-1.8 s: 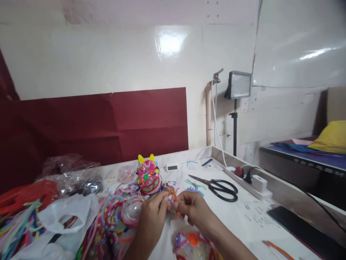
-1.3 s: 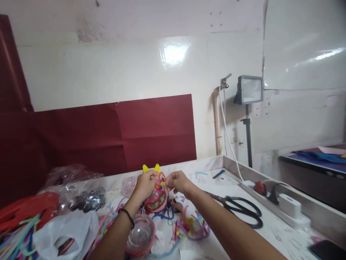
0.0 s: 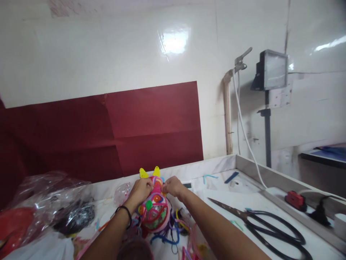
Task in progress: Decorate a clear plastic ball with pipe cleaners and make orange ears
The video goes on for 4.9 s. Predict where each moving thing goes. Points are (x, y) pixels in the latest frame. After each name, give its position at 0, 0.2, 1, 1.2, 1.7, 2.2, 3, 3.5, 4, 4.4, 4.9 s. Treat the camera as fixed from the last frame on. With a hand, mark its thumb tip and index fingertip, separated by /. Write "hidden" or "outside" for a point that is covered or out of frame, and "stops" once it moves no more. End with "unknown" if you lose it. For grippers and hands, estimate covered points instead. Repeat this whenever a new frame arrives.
orange pipe cleaner: (158, 181) (158, 182) (165, 189) (167, 192) (181, 224) (193, 247) outside outside outside outside outside
left hand: (155, 184)/(152, 186) (153, 184)/(153, 187) (160, 190)/(171, 184) (163, 194)/(173, 189) (172, 215)/(178, 217) (184, 248)/(191, 259) outside outside outside outside outside
right hand: (160, 183)/(161, 181) (160, 182)/(160, 180) (166, 197)/(167, 203) (175, 200)/(171, 207) (186, 229)/(191, 239) (198, 243)/(201, 257) outside outside outside outside outside

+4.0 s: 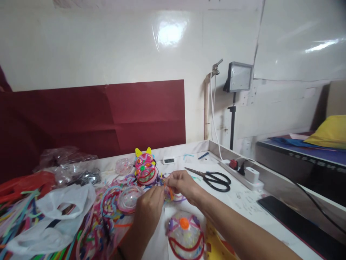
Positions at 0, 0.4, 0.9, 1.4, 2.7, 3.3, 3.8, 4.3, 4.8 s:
orange pipe cleaner: (165, 186) (164, 183) (162, 182) (158, 181) (159, 179) (147, 157) (148, 158) (148, 157) (150, 151)
left hand: (162, 190)/(166, 192) (160, 189)/(163, 189) (156, 188)/(160, 189) (154, 187)/(158, 188) (152, 187)/(156, 188) (145, 157)/(143, 157) (145, 160)/(143, 159) (145, 158)/(144, 158) (148, 156)/(149, 155)
right hand: (165, 182)/(169, 186) (165, 189)/(169, 193) (162, 190)/(166, 192) (158, 181)/(162, 186) (158, 188)/(162, 190) (149, 159)/(149, 158) (151, 160)/(152, 160) (151, 159)/(151, 158) (151, 157)/(151, 158)

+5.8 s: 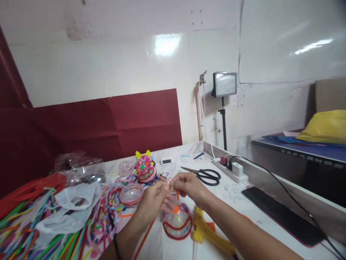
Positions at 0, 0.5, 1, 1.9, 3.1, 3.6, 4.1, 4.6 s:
orange pipe cleaner: (168, 189) (167, 208) (170, 204) (171, 195) (157, 191) (156, 196) (157, 190) (159, 191)
left hand: (169, 185)/(172, 191) (175, 193)/(174, 199) (175, 188)/(174, 193) (171, 186)/(171, 191) (162, 188)/(158, 195) (161, 190)/(159, 199) (158, 188)/(158, 194) (160, 189)/(160, 195)
right hand: (170, 184)/(173, 187) (174, 187)/(177, 194) (170, 213)/(174, 216) (177, 202)/(178, 184) (155, 182)/(161, 186) (156, 187)/(160, 190) (155, 198)/(165, 196) (156, 200)/(162, 197)

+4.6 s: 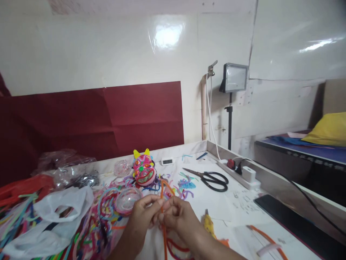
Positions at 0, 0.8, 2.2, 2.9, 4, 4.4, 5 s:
orange pipe cleaner: (163, 202) (163, 206) (169, 204) (169, 206) (170, 207) stops
left hand: (164, 200)/(163, 206) (164, 203)/(159, 213) (174, 209)/(167, 211) (174, 209)/(170, 208) (173, 205)/(169, 207) (170, 203)/(165, 206) (171, 205)/(165, 204)
right hand: (160, 217)/(166, 211) (179, 217)/(175, 221) (172, 211)/(176, 213) (170, 205)/(173, 207) (170, 201)/(175, 204) (171, 201)/(175, 204) (173, 204)/(174, 205)

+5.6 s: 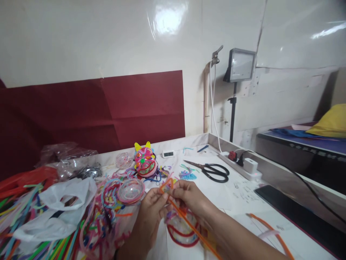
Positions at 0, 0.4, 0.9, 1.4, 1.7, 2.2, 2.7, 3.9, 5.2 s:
orange pipe cleaner: (170, 198) (168, 195) (166, 195) (164, 192) (165, 191) (166, 193) (167, 194) (164, 193) (160, 189)
left hand: (170, 194)/(164, 195) (168, 191)/(163, 193) (166, 191)/(162, 193) (167, 191)/(165, 192) (172, 196)/(170, 193) (173, 197)/(174, 202) (174, 198)/(174, 203) (173, 199)/(171, 198) (166, 194)/(166, 197)
right hand: (172, 192)/(173, 193) (169, 191)/(171, 192) (168, 207)/(169, 199) (171, 198)/(167, 205) (172, 197)/(172, 205) (176, 201)/(172, 204) (176, 203)/(174, 198) (168, 196)/(170, 195) (170, 197)/(169, 198)

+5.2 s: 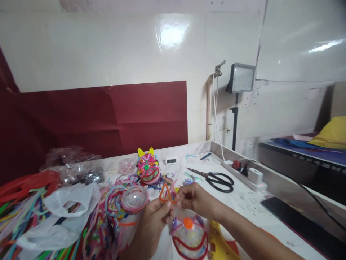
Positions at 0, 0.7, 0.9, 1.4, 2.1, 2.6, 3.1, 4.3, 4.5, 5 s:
left hand: (174, 203)/(173, 206) (173, 202)/(172, 205) (173, 203)/(172, 204) (175, 204)/(173, 207) (174, 204)/(171, 205) (172, 199)/(170, 199) (170, 199)/(168, 200) (170, 200)/(167, 199) (171, 200)/(168, 199) (172, 200)/(171, 199)
right hand: (177, 206)/(176, 207) (180, 207)/(178, 208) (180, 207)/(178, 209) (179, 204)/(180, 208) (177, 203)/(174, 205) (173, 197)/(171, 200) (171, 194)/(167, 197) (169, 196)/(167, 200) (170, 197)/(168, 201) (164, 197)/(169, 200)

